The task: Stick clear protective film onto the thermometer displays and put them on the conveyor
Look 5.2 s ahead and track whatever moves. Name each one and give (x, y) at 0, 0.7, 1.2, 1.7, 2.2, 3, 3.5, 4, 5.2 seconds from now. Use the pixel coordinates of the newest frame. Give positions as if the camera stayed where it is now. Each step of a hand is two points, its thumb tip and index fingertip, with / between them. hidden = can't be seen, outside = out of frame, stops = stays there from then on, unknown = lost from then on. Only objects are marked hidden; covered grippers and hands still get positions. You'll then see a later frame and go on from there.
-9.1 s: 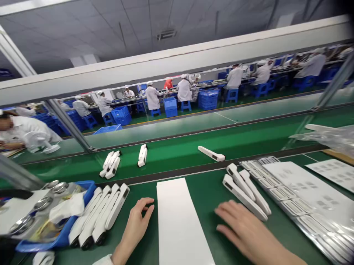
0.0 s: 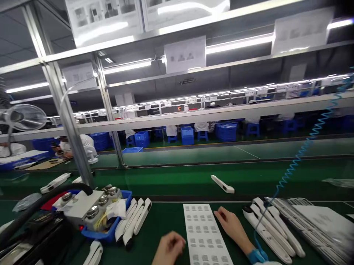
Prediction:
white thermometer: (222, 184) (211, 185) (248, 242) (251, 245) stops
clear strip of white-framed display films: hidden hidden (333, 258) (346, 264) (337, 255) (194, 215) (210, 225) (206, 224) (189, 232)
right hand: (215, 211)/(221, 219) (212, 190)/(213, 186) (260, 259)/(255, 252) (326, 250)/(336, 247) (342, 242)/(340, 245) (206, 232)/(211, 238) (212, 211)/(218, 222) (212, 203)/(217, 210) (202, 206)/(196, 202)

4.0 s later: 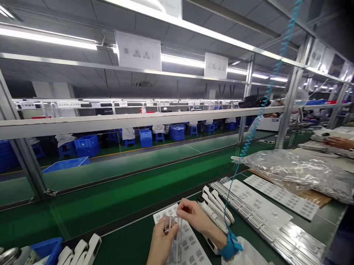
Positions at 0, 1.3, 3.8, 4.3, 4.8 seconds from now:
clear strip of white-framed display films: (175, 241) (160, 264) outside outside outside
clear plastic cover film: hidden (167, 248) hidden outside hidden
left hand: (178, 221)/(174, 233) (166, 218)/(164, 230) (131, 224)/(136, 223) (130, 226)/(134, 222) (133, 220)/(136, 219)
right hand: (177, 209)/(182, 214) (167, 217)/(161, 215) unknown

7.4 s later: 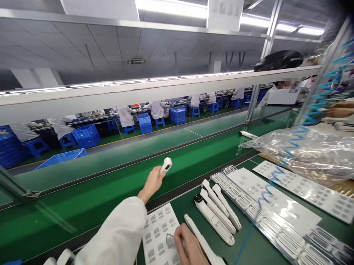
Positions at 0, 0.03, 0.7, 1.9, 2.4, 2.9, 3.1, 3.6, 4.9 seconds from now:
white thermometer: (164, 169) (159, 172) hidden hidden hidden hidden hidden hidden outside
small white-framed display film: (170, 240) (171, 241) (157, 243) outside outside outside outside outside outside
left hand: (164, 174)/(165, 172) (159, 176)/(161, 174) outside outside outside outside outside outside outside
right hand: (175, 234)/(176, 245) (175, 234)/(176, 245) (163, 234)/(167, 244) (120, 258)/outside (116, 264)/outside outside/(122, 264) outside outside outside

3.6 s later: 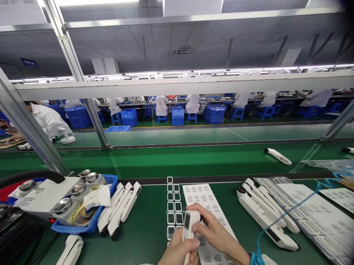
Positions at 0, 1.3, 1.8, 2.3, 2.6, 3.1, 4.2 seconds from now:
white thermometer: (190, 233) (210, 247) (205, 237) (201, 236) (192, 217) (198, 209) (193, 221)
small white-framed display film: (188, 221) (207, 232) (202, 228) (201, 224) (194, 204) (201, 204) (193, 201)
left hand: (199, 236)/(193, 240) outside (211, 241)/(208, 249) (206, 236)/(204, 237) (207, 224)/(199, 213) (201, 220)/(198, 206) (186, 198)/(200, 217)
right hand: (192, 220)/(186, 211) (210, 205)/(206, 224) (209, 232)/(202, 219) (207, 227)/(205, 220) (216, 223)/(212, 219) (215, 230)/(213, 236) (207, 211)/(210, 221)

